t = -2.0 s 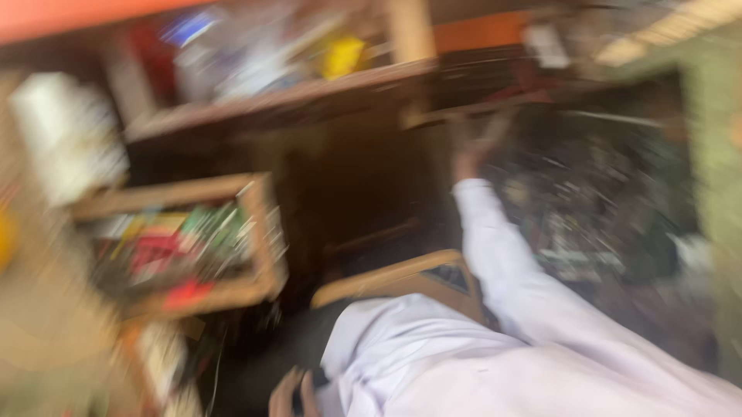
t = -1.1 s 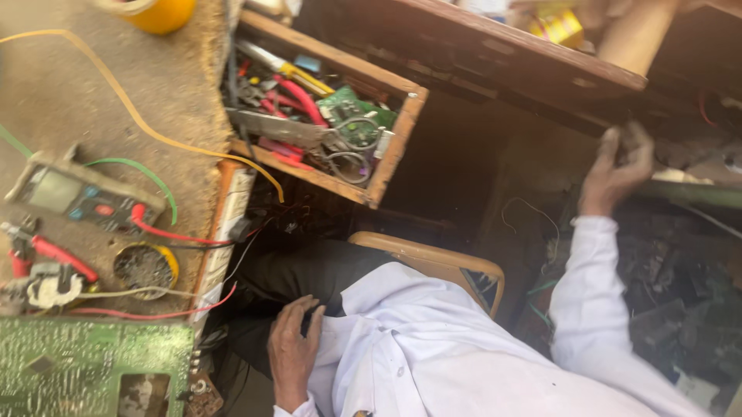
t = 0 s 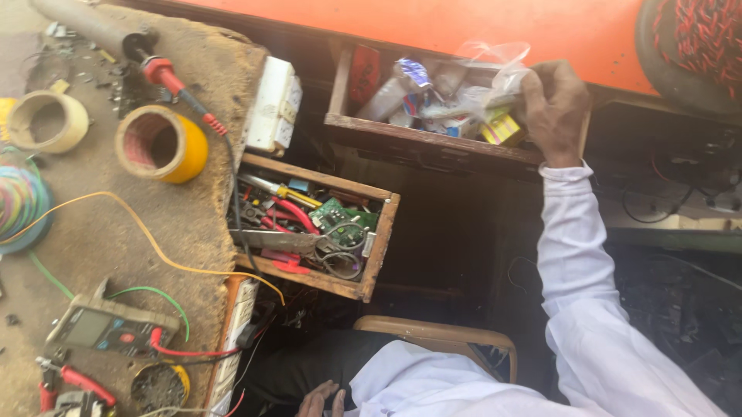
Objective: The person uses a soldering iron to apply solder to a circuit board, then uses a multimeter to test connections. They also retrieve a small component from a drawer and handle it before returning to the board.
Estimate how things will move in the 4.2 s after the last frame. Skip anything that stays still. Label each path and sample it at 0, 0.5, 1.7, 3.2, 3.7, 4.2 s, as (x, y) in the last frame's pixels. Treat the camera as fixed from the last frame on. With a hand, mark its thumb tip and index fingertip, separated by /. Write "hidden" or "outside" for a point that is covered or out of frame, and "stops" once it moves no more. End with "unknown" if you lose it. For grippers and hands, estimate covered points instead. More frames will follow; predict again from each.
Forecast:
clear plastic bag: (487, 83) (463, 96) (412, 88) (412, 90) (408, 99) (408, 99)
green cardboard packet: hidden hidden hidden (542, 114) (492, 148) (473, 237)
left hand: (343, 380)/(335, 379) (354, 362)/(347, 356) (371, 87)/(372, 90) (425, 111)/(384, 66) (447, 160)/(460, 126) (447, 271)/(450, 269)
right hand: (529, 74)/(531, 77) (501, 107)/(505, 104) (458, 155)/(471, 140) (618, 94)/(614, 91) (537, 145)/(527, 131) (539, 194)/(523, 178)

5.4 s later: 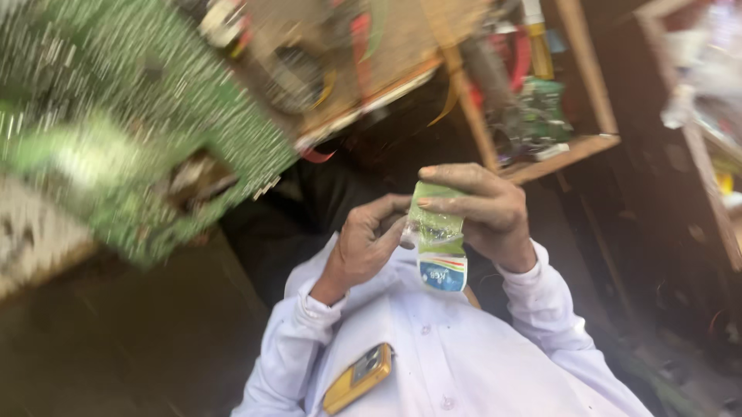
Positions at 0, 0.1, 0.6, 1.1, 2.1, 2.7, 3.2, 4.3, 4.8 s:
green cardboard packet: (439, 234) (416, 232) (295, 268) (281, 263) (255, 218) (262, 238) (250, 236) (263, 303) (494, 273)
left hand: (416, 224)/(424, 203) (393, 238)/(395, 204) (292, 260)/(288, 238) (259, 255)/(253, 239) (238, 245)/(237, 220) (248, 243)/(242, 230) (238, 253)/(243, 234) (245, 329)/(221, 310) unknown
right hand: (437, 222)/(431, 204) (415, 212)/(402, 206) (296, 226)/(276, 215) (272, 238)/(261, 230) (268, 230)/(278, 230) (275, 223)/(261, 219) (266, 247)/(269, 248) (276, 307)/(270, 286) (520, 279)/(495, 263)

